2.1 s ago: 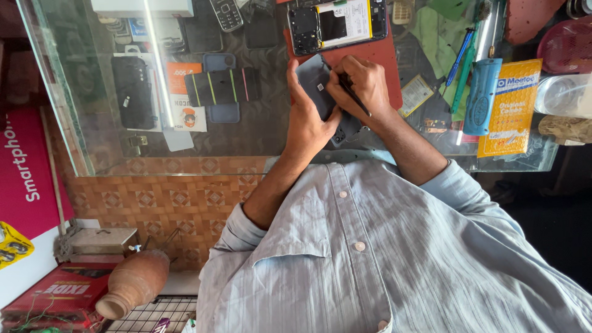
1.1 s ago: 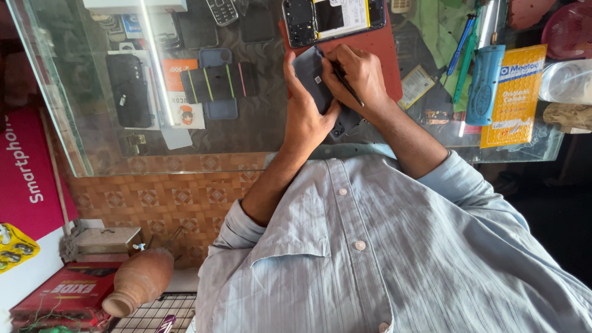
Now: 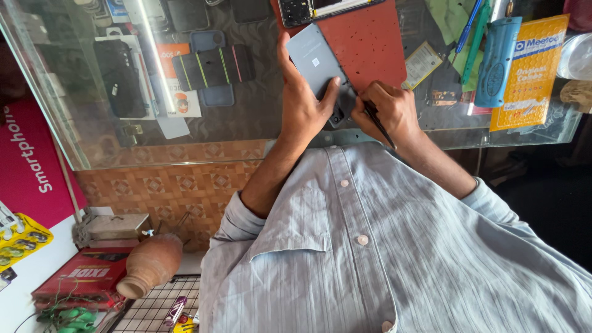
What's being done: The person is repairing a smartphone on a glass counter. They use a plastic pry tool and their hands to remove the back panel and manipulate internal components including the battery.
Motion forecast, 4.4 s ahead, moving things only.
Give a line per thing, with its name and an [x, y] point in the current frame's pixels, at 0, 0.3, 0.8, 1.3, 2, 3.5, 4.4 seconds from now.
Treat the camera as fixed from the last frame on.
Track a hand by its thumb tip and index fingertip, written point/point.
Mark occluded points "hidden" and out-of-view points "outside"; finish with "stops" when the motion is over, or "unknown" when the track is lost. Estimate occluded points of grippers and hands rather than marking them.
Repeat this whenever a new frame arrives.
black tweezers: [376, 121] [372, 118] [369, 116] [366, 112] [364, 102] [368, 76] [354, 60]
left hand: [335, 78]/[282, 36] [335, 78]/[282, 35] [336, 79]/[283, 35] [337, 78]/[285, 35] [337, 80]/[288, 32] [344, 80]/[294, 28] [345, 81]/[296, 26]
right hand: [361, 99]/[367, 101] [354, 96]/[360, 95] [352, 92]/[360, 92] [349, 86]/[360, 89] [344, 77]/[352, 75] [344, 64]/[354, 61] [332, 45]/[339, 38]

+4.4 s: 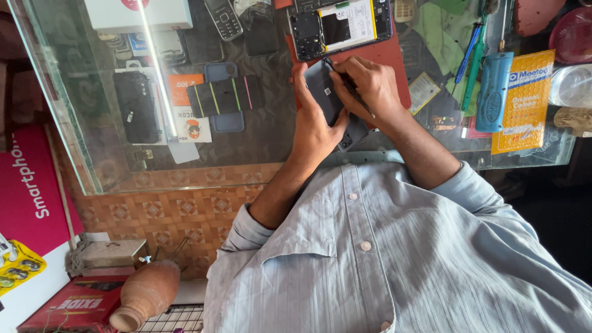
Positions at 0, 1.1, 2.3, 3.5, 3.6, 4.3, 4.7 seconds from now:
gray phone back panel: [331, 102] [337, 99] [340, 101] [348, 96] [347, 93] [325, 98] [359, 106]
black tweezers: [353, 91] [365, 97] [361, 94] [397, 164] [411, 160] [418, 145] [430, 133]
left hand: [345, 109]/[301, 62] [347, 109]/[304, 63] [349, 109]/[307, 63] [351, 104]/[307, 62] [348, 107]/[300, 67] [310, 90]/[342, 86] [346, 101]/[348, 84]
right hand: [334, 78]/[340, 72] [342, 82]/[350, 81] [340, 77]/[348, 74] [379, 145]/[385, 146] [389, 139]/[391, 141] [400, 118]/[399, 117] [412, 105]/[418, 102]

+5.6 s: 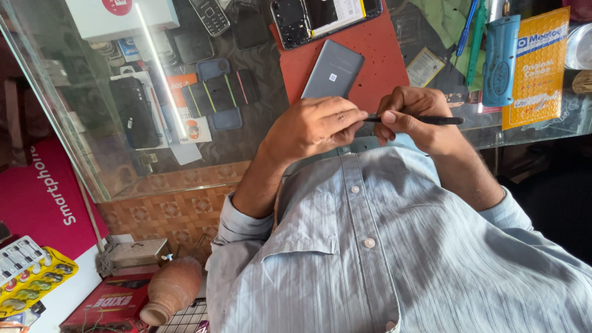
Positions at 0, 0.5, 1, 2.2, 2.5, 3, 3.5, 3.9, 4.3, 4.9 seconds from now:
black tweezers: [416, 119] [401, 122] [401, 130] [368, 114] [411, 91] [403, 99] [389, 120] [380, 123] stops
left hand: [354, 126]/[364, 111] [349, 108]/[350, 101] [354, 106]/[354, 99] [326, 82]/[332, 85] [262, 61]/[254, 75] [335, 101]/[306, 87] [319, 85]/[296, 69] [320, 84]/[297, 70] [320, 84]/[298, 71] [320, 84]/[297, 65]
right hand: [388, 116]/[395, 124] [370, 126]/[375, 109] [371, 120]/[378, 117] [368, 119]/[372, 103] [407, 91]/[413, 81] [387, 92]/[392, 79] [364, 108]/[372, 104] [358, 110]/[365, 106] [360, 108]/[368, 108] [365, 108]/[372, 109]

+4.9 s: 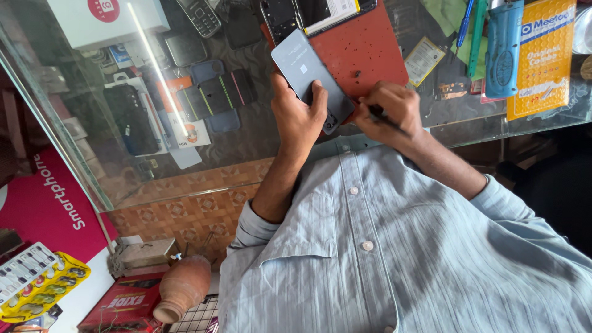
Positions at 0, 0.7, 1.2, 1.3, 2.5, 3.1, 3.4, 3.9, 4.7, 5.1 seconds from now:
gray phone back panel: [311, 80] [367, 100] [365, 112] [361, 109] [321, 100] [313, 96] [314, 97] [321, 93] [327, 93] [330, 90]
black tweezers: [385, 119] [427, 40] stops
green toothbrush: [477, 37] [477, 37] [477, 37] [477, 37] [433, 11] [362, 108] [354, 101] [366, 114] [358, 104] [376, 119]
blue screwdriver: [465, 22] [465, 22] [465, 22] [465, 22] [451, 8] [465, 25] stops
left hand: [317, 81]/[292, 64] [358, 105]/[345, 92] [355, 105]/[343, 95] [351, 102]/[340, 92] [318, 78]/[301, 55] [324, 76]/[300, 56] [321, 76]/[283, 48] [318, 75]/[273, 46] [314, 74]/[290, 48] [313, 74]/[286, 50]
right hand: [365, 104]/[372, 105] [378, 64]/[386, 61] [414, 53]/[417, 58] [434, 39]/[442, 51] [446, 58]/[444, 11] [380, 132]/[353, 88] [376, 133]/[353, 83] [371, 136]/[355, 86] [366, 128]/[346, 80] [390, 149]/[368, 99]

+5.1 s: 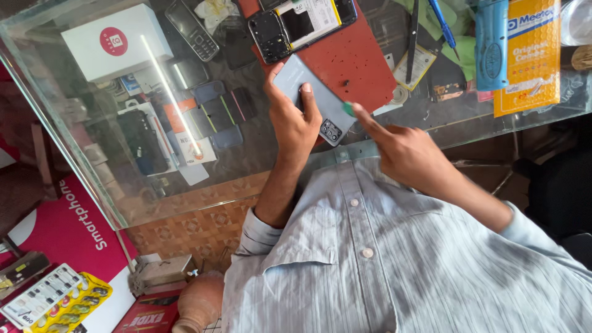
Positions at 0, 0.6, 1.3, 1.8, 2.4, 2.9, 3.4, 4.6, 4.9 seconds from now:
gray phone back panel: [313, 98] [305, 92] [303, 93] [325, 106] [329, 107] [331, 104] [328, 107] [329, 104] [313, 99]
green toothbrush: [366, 122] [365, 89] [369, 108] [363, 100] [364, 101] [375, 119] [357, 96] [378, 100] [372, 89]
left hand: [305, 84]/[278, 63] [299, 84]/[263, 87] [296, 85]/[260, 87] [347, 133]/[336, 98] [354, 124]/[339, 97] [353, 120]/[337, 96] [350, 124]/[340, 98] [340, 109]/[325, 77] [293, 81]/[265, 70]
right hand: [387, 150]/[361, 103] [377, 118]/[362, 71] [382, 133]/[363, 92] [376, 118]/[356, 78] [371, 134]/[359, 83] [379, 144]/[362, 93] [362, 120]/[349, 72] [389, 120]/[369, 85] [385, 113]/[364, 73]

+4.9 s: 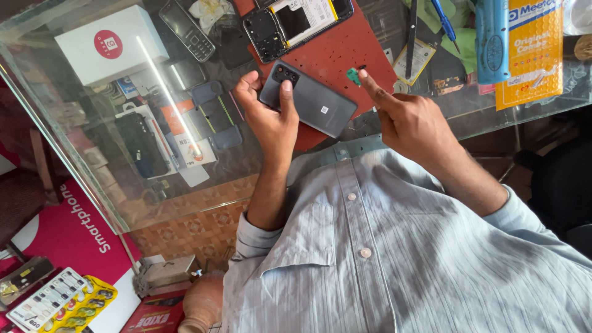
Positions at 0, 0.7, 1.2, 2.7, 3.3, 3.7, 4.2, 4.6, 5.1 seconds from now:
gray phone back panel: [309, 99] [300, 89] [330, 81] [317, 114] [316, 113] [314, 113] [314, 92] [396, 20] [357, 46]
green toothbrush: [367, 88] [380, 96] [373, 87] [348, 81] [346, 77] [342, 80] [370, 78] [439, 22] [377, 64]
left hand: [288, 81]/[259, 71] [287, 96]/[251, 94] [341, 101]/[325, 58] [330, 82]/[312, 86] [329, 81]/[312, 81] [327, 82]/[311, 83] [282, 69]/[293, 91] [296, 50]/[269, 11] [305, 55]/[271, 5]
right hand: [384, 111]/[361, 70] [395, 117]/[377, 80] [389, 108]/[368, 72] [353, 99]/[335, 61] [353, 98]/[334, 56] [346, 102]/[328, 58] [356, 106]/[368, 75] [414, 46]/[425, 53] [384, 84]/[387, 51]

